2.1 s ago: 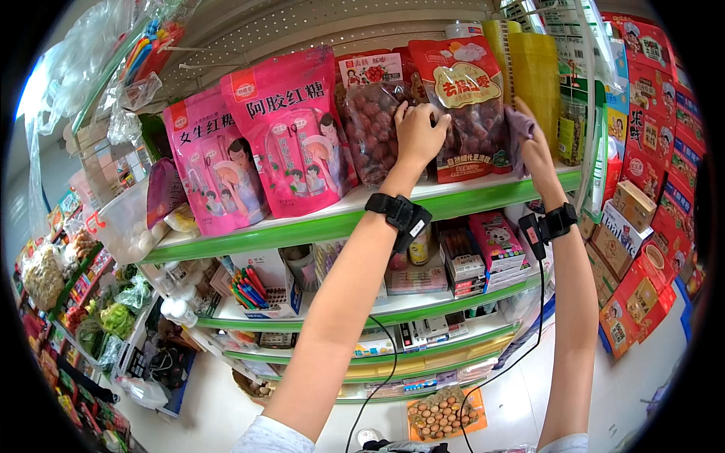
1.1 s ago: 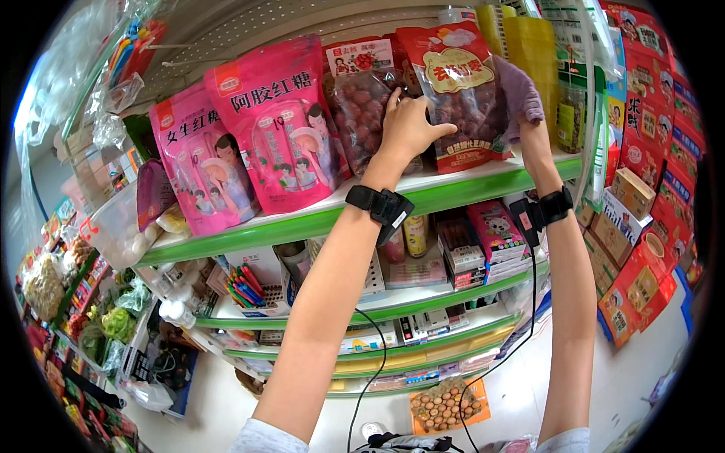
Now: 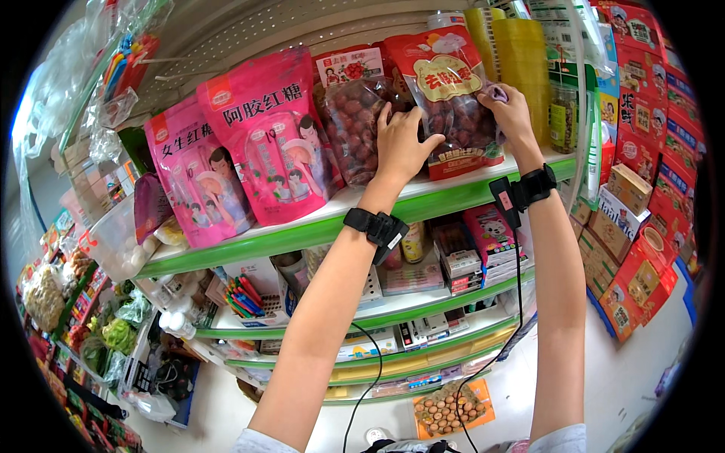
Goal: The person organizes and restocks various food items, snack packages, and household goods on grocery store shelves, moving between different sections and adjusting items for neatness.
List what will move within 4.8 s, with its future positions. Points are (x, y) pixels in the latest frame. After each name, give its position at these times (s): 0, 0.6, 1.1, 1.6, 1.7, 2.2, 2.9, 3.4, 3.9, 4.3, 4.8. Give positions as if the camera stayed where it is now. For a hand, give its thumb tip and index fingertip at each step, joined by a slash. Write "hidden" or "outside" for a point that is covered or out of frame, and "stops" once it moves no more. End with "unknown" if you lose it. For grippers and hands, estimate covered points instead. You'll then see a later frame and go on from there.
purple cleaning cloth: (497, 94) (491, 91) (464, 81) (518, 113) (528, 106) (518, 87) (521, 107) (482, 49) (508, 95) (462, 123) (525, 153)
red bag of pitted dates: (450, 103) (447, 103) (439, 105) (455, 98) (456, 99) (474, 93) (472, 97) (465, 99) (463, 100) (449, 102) (461, 98)
left hand: (444, 138)/(421, 120) (429, 128)/(416, 126) (426, 157)/(423, 151) (439, 150)/(430, 152) (448, 155)/(436, 148) (464, 169)/(452, 142) (463, 163)/(426, 132) (461, 164)/(432, 138) (458, 167)/(428, 138) (459, 173)/(432, 144) (459, 161)/(427, 136)
right hand: (481, 97)/(486, 94) (475, 92)/(485, 92) (480, 111)/(461, 75) (523, 115)/(518, 102) (527, 88)/(527, 86) (501, 75)/(502, 73) (511, 86)/(512, 83) (485, 71)/(473, 42) (529, 120)/(515, 108) (495, 151)/(450, 136) (535, 161)/(517, 132)

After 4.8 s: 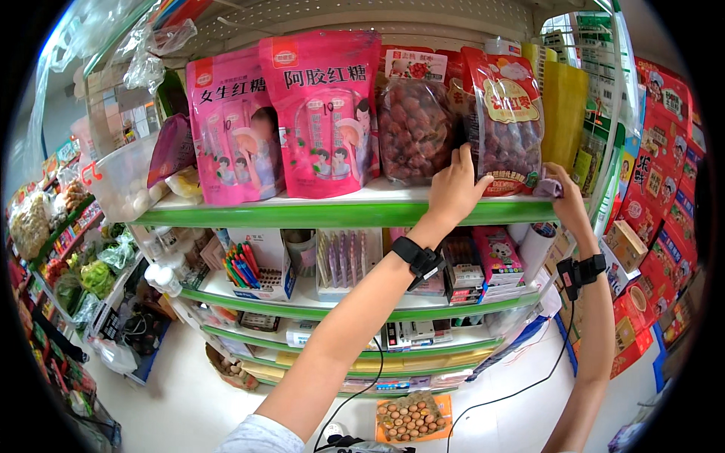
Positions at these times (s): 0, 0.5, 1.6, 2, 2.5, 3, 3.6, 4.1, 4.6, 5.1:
purple cleaning cloth: (548, 187) (536, 181) (533, 181) (536, 181) (533, 179) (539, 177) (549, 172) (492, 282) (419, 370) (362, 417)
red bag of pitted dates: (506, 122) (499, 115) (491, 135) (491, 135) (491, 135) (491, 135) (491, 135) hidden hidden hidden
left hand: (491, 179)/(466, 148) (484, 170)/(470, 161) (400, 215)/(399, 187) (394, 241)/(383, 193) (390, 241)/(385, 195) (380, 233)/(384, 195) (368, 244)/(382, 207) (264, 327)/(264, 315) (256, 364)/(257, 365) (297, 387)/(298, 385)
right hand: (555, 196)/(546, 166) (537, 188)/(531, 167) (536, 186)/(535, 168) (538, 186)/(535, 171) (539, 185)/(537, 166) (540, 183)/(540, 164) (549, 178)/(549, 161) unknown

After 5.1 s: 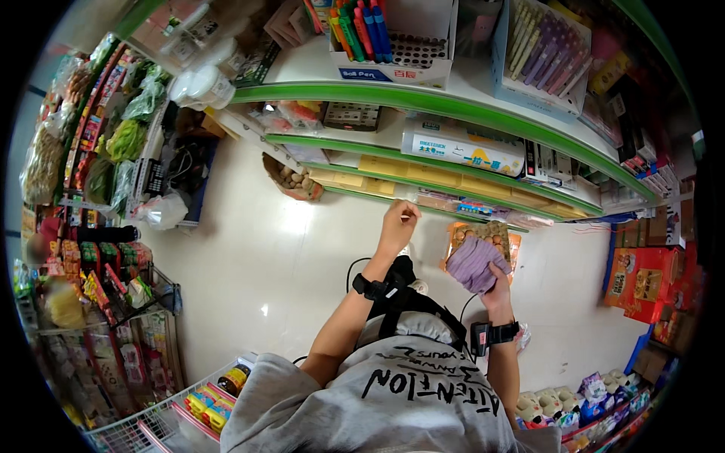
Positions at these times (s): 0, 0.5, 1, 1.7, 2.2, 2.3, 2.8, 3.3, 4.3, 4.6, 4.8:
purple cleaning cloth: (475, 263) (454, 296) (485, 266) (500, 191) (499, 203) (498, 207) (495, 196) (501, 192) (494, 201) stops
left hand: (413, 219)/(416, 217) (392, 274)/(392, 275) (393, 202)/(393, 193) (418, 136)/(412, 132) (417, 133)/(409, 128) (418, 132)/(409, 127) (416, 127)/(407, 126) (415, 127)/(408, 127) outside outside outside
right hand: (493, 263)/(487, 254) (471, 291)/(465, 283) (496, 248)/(495, 242) (507, 179)/(520, 169) (502, 190)/(518, 177) (502, 195)/(519, 178) (503, 183)/(516, 173) (510, 193)/(519, 160) stops

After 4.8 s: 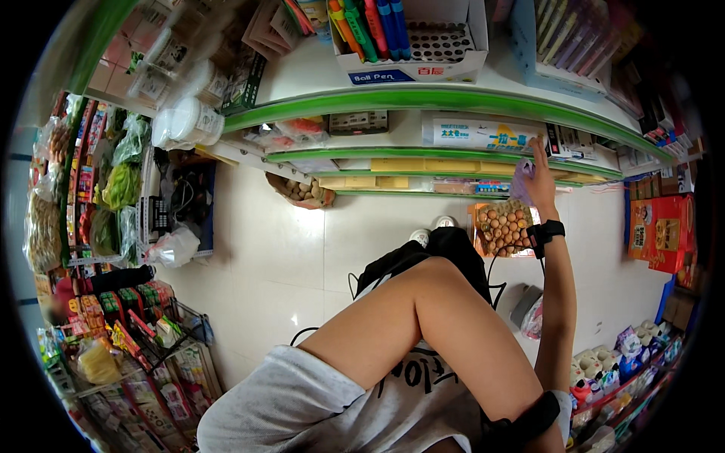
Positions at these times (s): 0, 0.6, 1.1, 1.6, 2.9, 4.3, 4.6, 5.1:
purple cleaning cloth: (522, 181) (522, 175) (522, 170) (529, 162) (538, 165) (453, 138) (465, 145) (432, 162)
white roll of plastic wrap: (485, 135) (485, 135) (486, 140) (481, 134) (489, 157) (483, 135) (476, 143) (476, 136)
right hand: (530, 173)/(535, 137) (531, 166)/(544, 137) (529, 155)/(532, 146) (538, 142)/(533, 141) (543, 137)/(537, 136) (473, 145)/(458, 120) (468, 152)/(451, 126) (443, 185)/(434, 169)

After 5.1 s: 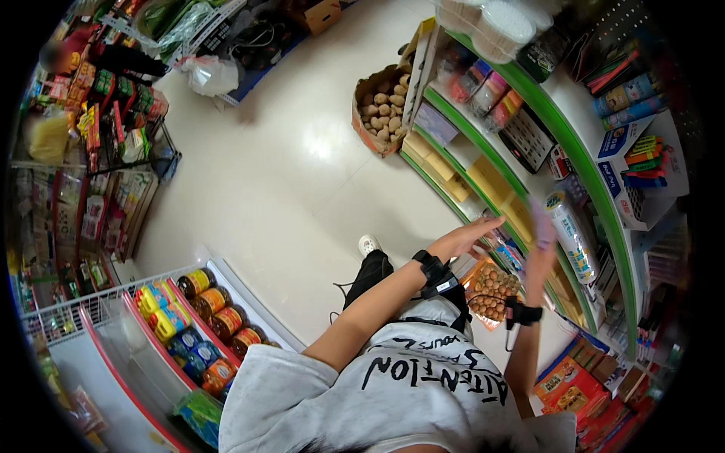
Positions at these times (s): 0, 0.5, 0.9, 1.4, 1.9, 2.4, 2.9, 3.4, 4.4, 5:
purple cleaning cloth: (542, 224) (396, 192) (325, 130) (361, 98) (388, 100) (393, 107) (386, 117) (390, 116) (395, 126) (393, 124)
left hand: (497, 220)/(496, 226) (392, 187)/(400, 187) (328, 127)/(336, 124) (360, 94)/(370, 95) (388, 95)/(397, 99) (394, 102)/(401, 107) (389, 109)/(394, 119) (392, 112)/(398, 121) (397, 119)/(404, 126) (395, 119)/(399, 125)
right hand: (535, 245)/(538, 229) (467, 161)/(473, 153) (498, 123)/(512, 116) (499, 125)/(509, 123) (500, 128)/(508, 129) (496, 125)/(508, 130) (500, 128)/(506, 133) (483, 112)/(499, 109) (472, 104)/(488, 91) (463, 88)/(464, 90)

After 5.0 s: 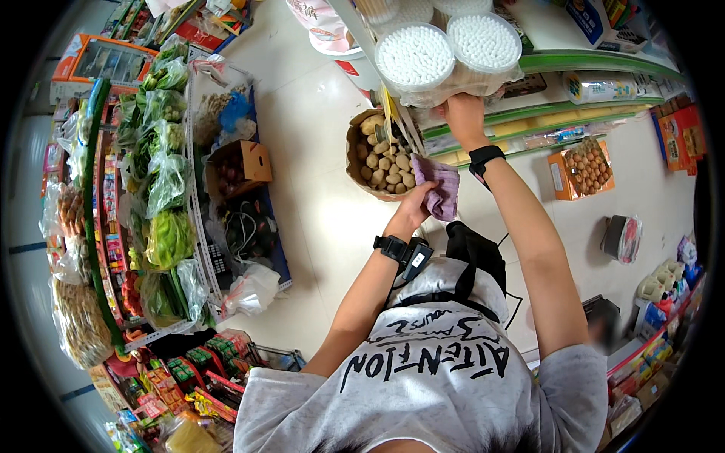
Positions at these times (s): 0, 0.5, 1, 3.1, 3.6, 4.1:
purple cleaning cloth: (438, 187) (434, 183) (424, 188) (392, 163) (392, 162) (397, 179)
yellow card of glue tubes: (387, 113) (387, 113) (387, 113) (381, 90) (387, 87) (389, 89)
left hand: (436, 182)/(441, 181) (431, 179)/(438, 176) (420, 189)/(424, 183) (394, 138)/(400, 140) (403, 137)/(407, 143) (404, 142)/(407, 135)
right hand: (446, 102)/(449, 103) (451, 102)/(455, 92) (455, 132)/(450, 124) (393, 184)/(398, 155) (393, 181)/(397, 155) (397, 197)/(398, 171)

